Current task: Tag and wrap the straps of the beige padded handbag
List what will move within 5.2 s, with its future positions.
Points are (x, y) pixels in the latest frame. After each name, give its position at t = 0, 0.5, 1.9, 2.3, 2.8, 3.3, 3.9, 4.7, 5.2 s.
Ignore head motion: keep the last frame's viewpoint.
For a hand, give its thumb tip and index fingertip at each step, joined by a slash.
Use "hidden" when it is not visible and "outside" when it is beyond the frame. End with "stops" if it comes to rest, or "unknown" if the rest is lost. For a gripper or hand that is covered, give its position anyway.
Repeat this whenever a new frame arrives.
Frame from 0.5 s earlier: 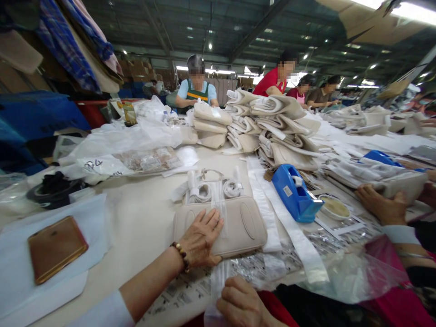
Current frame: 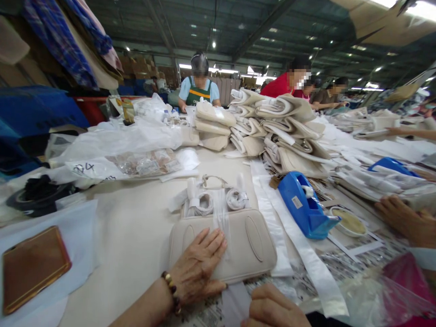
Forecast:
translucent white wrapping strip: (232, 286) (226, 255) (223, 235) (222, 232) (219, 235) (225, 246) (226, 246) (226, 284) (226, 297)
left hand: (221, 289)/(227, 246) (223, 272)/(232, 252) (216, 266)/(223, 241) (214, 269)/(219, 238) (214, 266)/(216, 234) (210, 264)/(225, 243) (214, 259)/(223, 249) (222, 277)/(227, 241) (224, 284)/(227, 241)

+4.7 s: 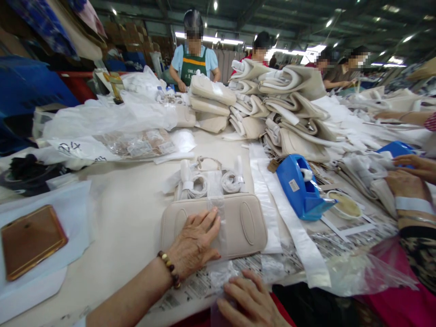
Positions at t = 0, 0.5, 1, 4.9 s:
translucent white wrapping strip: (218, 259) (217, 270) (222, 274) hidden

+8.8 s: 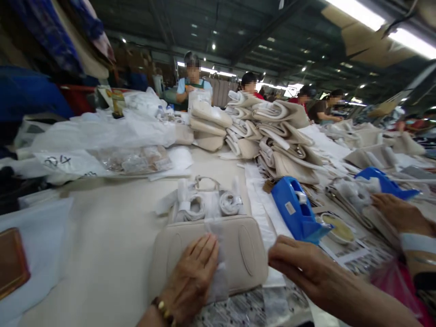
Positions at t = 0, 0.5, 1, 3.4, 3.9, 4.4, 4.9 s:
beige padded handbag: (210, 253) (209, 254) (211, 254) hidden (207, 242) (210, 251) (210, 252)
translucent white wrapping strip: (217, 254) (224, 252) (226, 253) hidden (212, 243) (224, 250) (225, 250)
piece of clear tape: (268, 258) (224, 216) (219, 228) hidden hidden hidden hidden
piece of clear tape: hidden hidden hidden (333, 244) (334, 260) (231, 247) (212, 221)
right hand: (274, 260)/(278, 275) (226, 214)/(230, 220) (227, 229)/(229, 236) (344, 249)/(335, 255) (344, 261)/(337, 262) (236, 239)/(242, 244) (219, 219)/(221, 219)

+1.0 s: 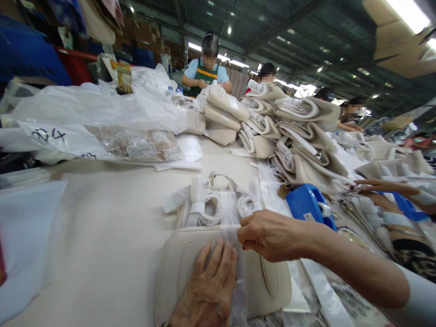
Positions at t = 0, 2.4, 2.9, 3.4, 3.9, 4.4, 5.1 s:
beige padded handbag: (225, 268) hidden (221, 254) (227, 268) (224, 266) (226, 264) (229, 265)
translucent white wrapping strip: (236, 263) hidden (223, 252) (237, 262) (236, 261) (234, 257) (228, 244)
piece of clear tape: hidden (365, 273) (365, 291) (257, 269) (226, 229) (226, 223) hidden
right hand: (248, 243)/(250, 251) (382, 282)/(364, 284) (380, 295)/(367, 293) (263, 260)/(272, 268) (236, 227)/(237, 228) (234, 224)/(232, 219) (247, 288)/(232, 276)

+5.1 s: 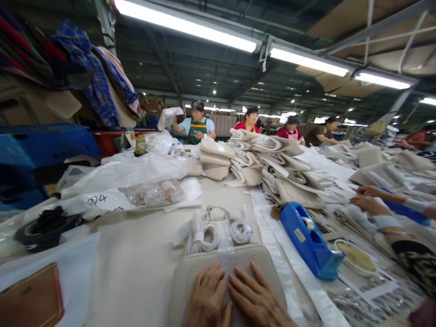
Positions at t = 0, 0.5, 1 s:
beige padded handbag: (226, 282) (229, 275) (228, 268)
left hand: (229, 296)/(232, 283) (191, 227)/(193, 221) (205, 194)/(199, 193)
right hand: (243, 301)/(231, 293) (253, 277)/(243, 262) (247, 279)/(242, 265)

